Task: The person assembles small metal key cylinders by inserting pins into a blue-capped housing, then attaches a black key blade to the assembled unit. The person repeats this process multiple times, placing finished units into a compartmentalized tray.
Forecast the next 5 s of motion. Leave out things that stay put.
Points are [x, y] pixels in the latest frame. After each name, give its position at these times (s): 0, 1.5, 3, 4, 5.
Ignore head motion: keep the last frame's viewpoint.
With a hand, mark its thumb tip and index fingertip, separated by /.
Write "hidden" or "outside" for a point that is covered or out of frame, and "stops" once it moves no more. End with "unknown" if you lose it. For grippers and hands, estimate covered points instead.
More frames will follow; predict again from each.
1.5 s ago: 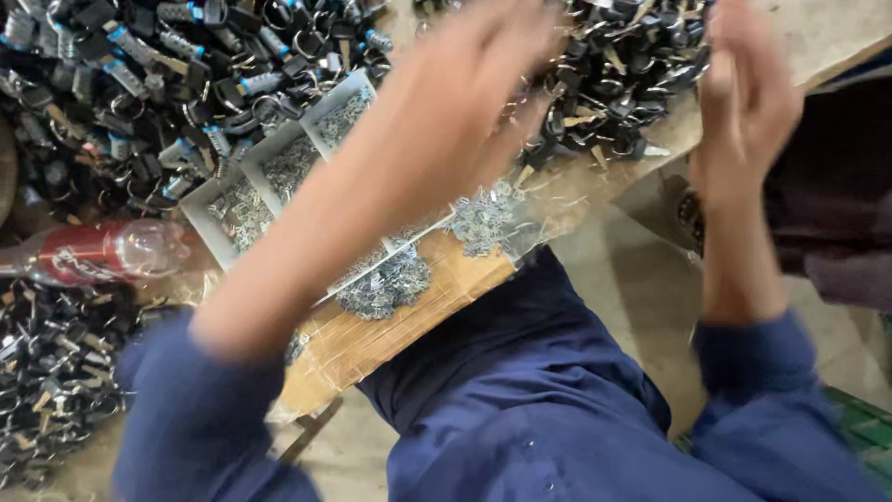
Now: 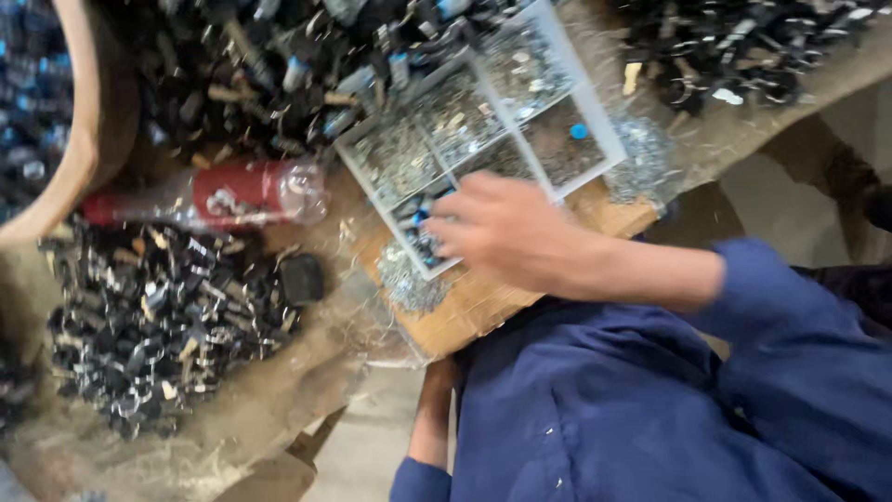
left hand: [444, 298]/[439, 283] [527, 161]/[522, 150] [527, 143]/[524, 130] [535, 153]/[527, 144] [532, 139]/[528, 121]
right hand: [449, 254]/[428, 229] [558, 151]/[546, 119] [556, 148]/[548, 111] [555, 145]/[553, 106] [556, 140]/[553, 106]

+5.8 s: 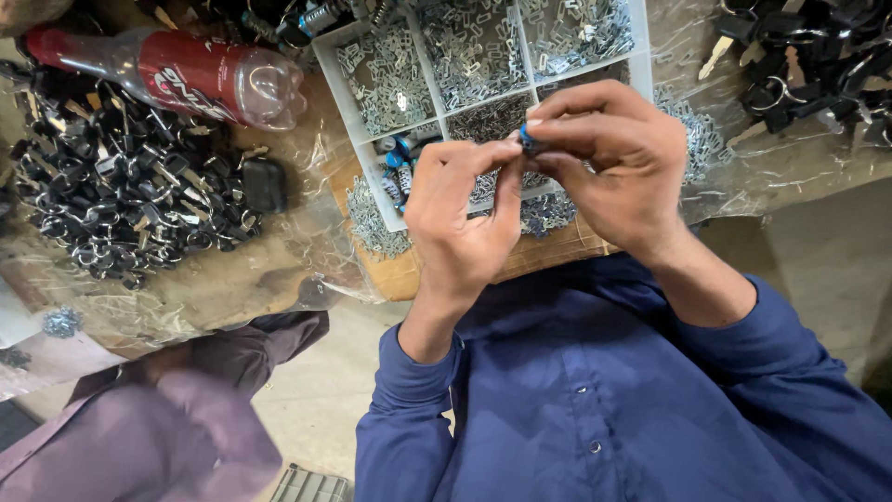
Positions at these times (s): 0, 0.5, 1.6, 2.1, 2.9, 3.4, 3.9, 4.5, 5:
blue-capped lock cylinder: [528, 139] [541, 128] [526, 153] [542, 131] [543, 121] [536, 143] [539, 139] [540, 132] [534, 139]
left hand: [513, 165]/[507, 149] [517, 147]/[506, 136] [518, 172]/[502, 161] [518, 153]/[514, 139] [521, 154]/[512, 145] [524, 150]/[519, 144] [514, 148]/[497, 143] [518, 154]/[511, 142] [510, 153]/[500, 142]
right hand: [538, 154]/[534, 127] [543, 148]/[553, 106] [531, 164]/[531, 144] [546, 150]/[554, 114] [546, 142]/[556, 106] [534, 153]/[543, 122] [541, 154]/[542, 124] [536, 146]/[552, 123] [536, 153]/[539, 123]

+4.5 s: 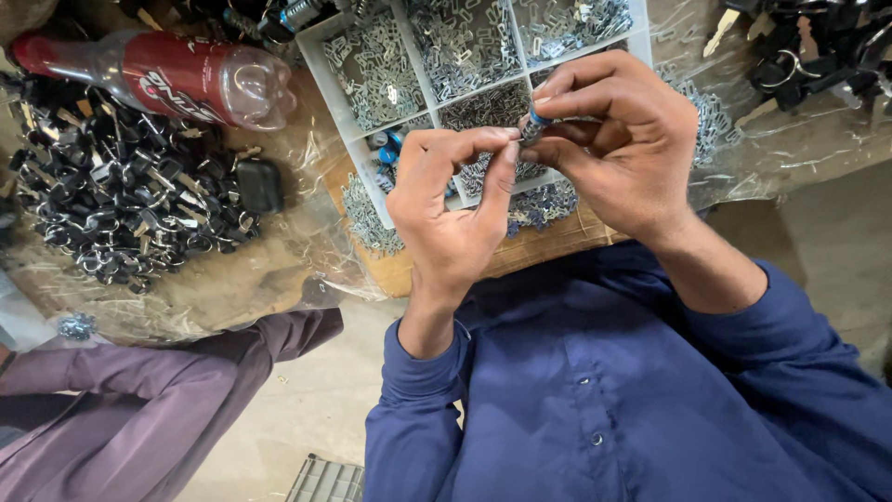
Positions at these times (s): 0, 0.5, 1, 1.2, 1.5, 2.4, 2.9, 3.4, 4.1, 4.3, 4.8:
blue-capped lock cylinder: [534, 125] [528, 133] [537, 128] [534, 131] [533, 133] [604, 136] [747, 284] [739, 262] [774, 208] [771, 217] [671, 298]
left hand: [510, 150]/[501, 138] [502, 148]/[490, 138] [516, 145]/[509, 134] [520, 141]/[514, 134] [499, 141]/[490, 128] [519, 163]/[510, 157] unknown
right hand: [531, 139]/[546, 116] [531, 148]/[531, 116] [541, 135]/[555, 115] [538, 138]/[555, 115] [537, 140]/[552, 120] [610, 170]/[627, 112] [733, 295]/[768, 274] [726, 282]/[758, 254] [749, 224]/[802, 198] [742, 231]/[792, 200] [665, 313]/[682, 281]

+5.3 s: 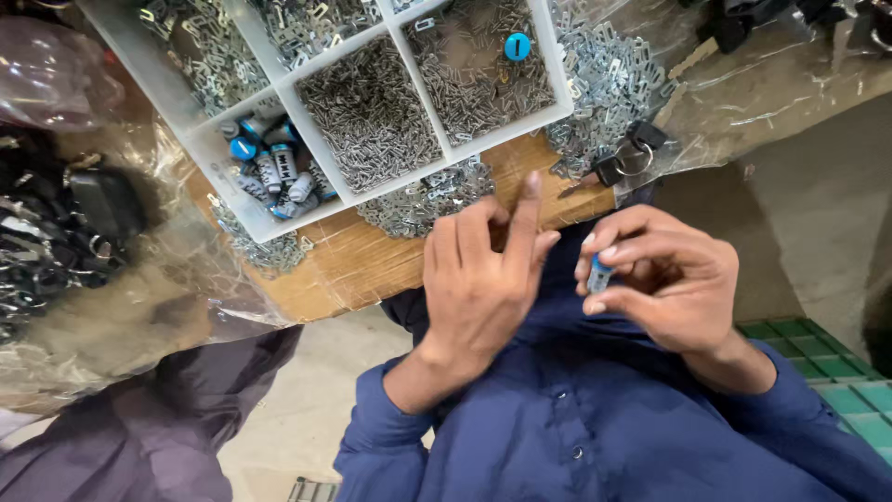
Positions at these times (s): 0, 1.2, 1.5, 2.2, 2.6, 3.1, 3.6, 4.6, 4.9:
blue-capped lock cylinder: [599, 273] [560, 283] [538, 283] [544, 291] [538, 304] [619, 273] [576, 269] [623, 269] [620, 265]
left hand: [535, 238]/[522, 194] [433, 284]/[437, 280] [481, 290]/[475, 288] [531, 285]/[525, 279] [523, 309]/[531, 297] [550, 221]/[548, 192] [556, 277]/[574, 262] [569, 221]/[566, 171] [553, 245]/[553, 205]
right hand: [591, 296]/[604, 256] [559, 300]/[557, 257] [544, 301]/[536, 261] [550, 308]/[542, 266] [545, 319]/[535, 289] [611, 287]/[620, 243] [583, 287]/[579, 247] [619, 286]/[629, 246] [615, 283]/[626, 242]

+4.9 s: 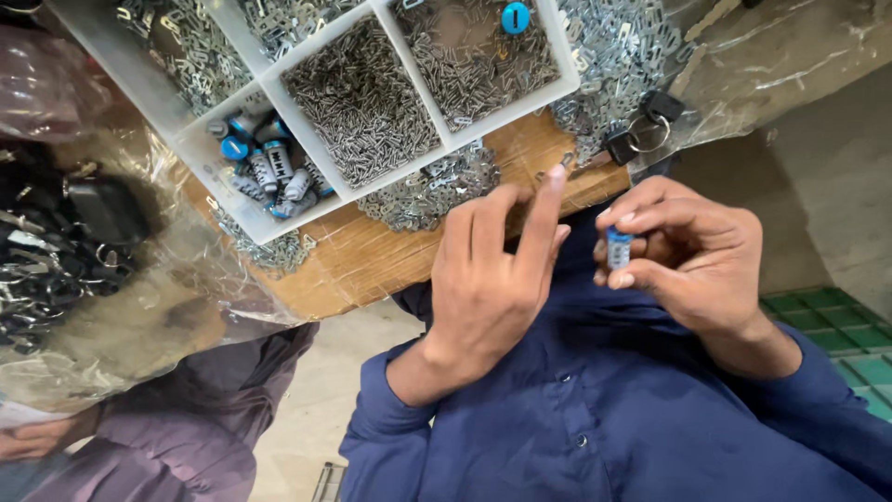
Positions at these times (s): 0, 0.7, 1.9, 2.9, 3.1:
blue-capped lock cylinder: [617, 248] [520, 274] [474, 317] [494, 283] [513, 281]
left hand: [545, 233]/[541, 192] [492, 294]/[486, 288] [369, 306]/[361, 281] [456, 292]/[435, 269] [423, 279]/[421, 266]
right hand: [615, 266]/[622, 224] [533, 292]/[519, 254] [486, 326]/[462, 298] [504, 305]/[487, 270] [515, 297]/[501, 261]

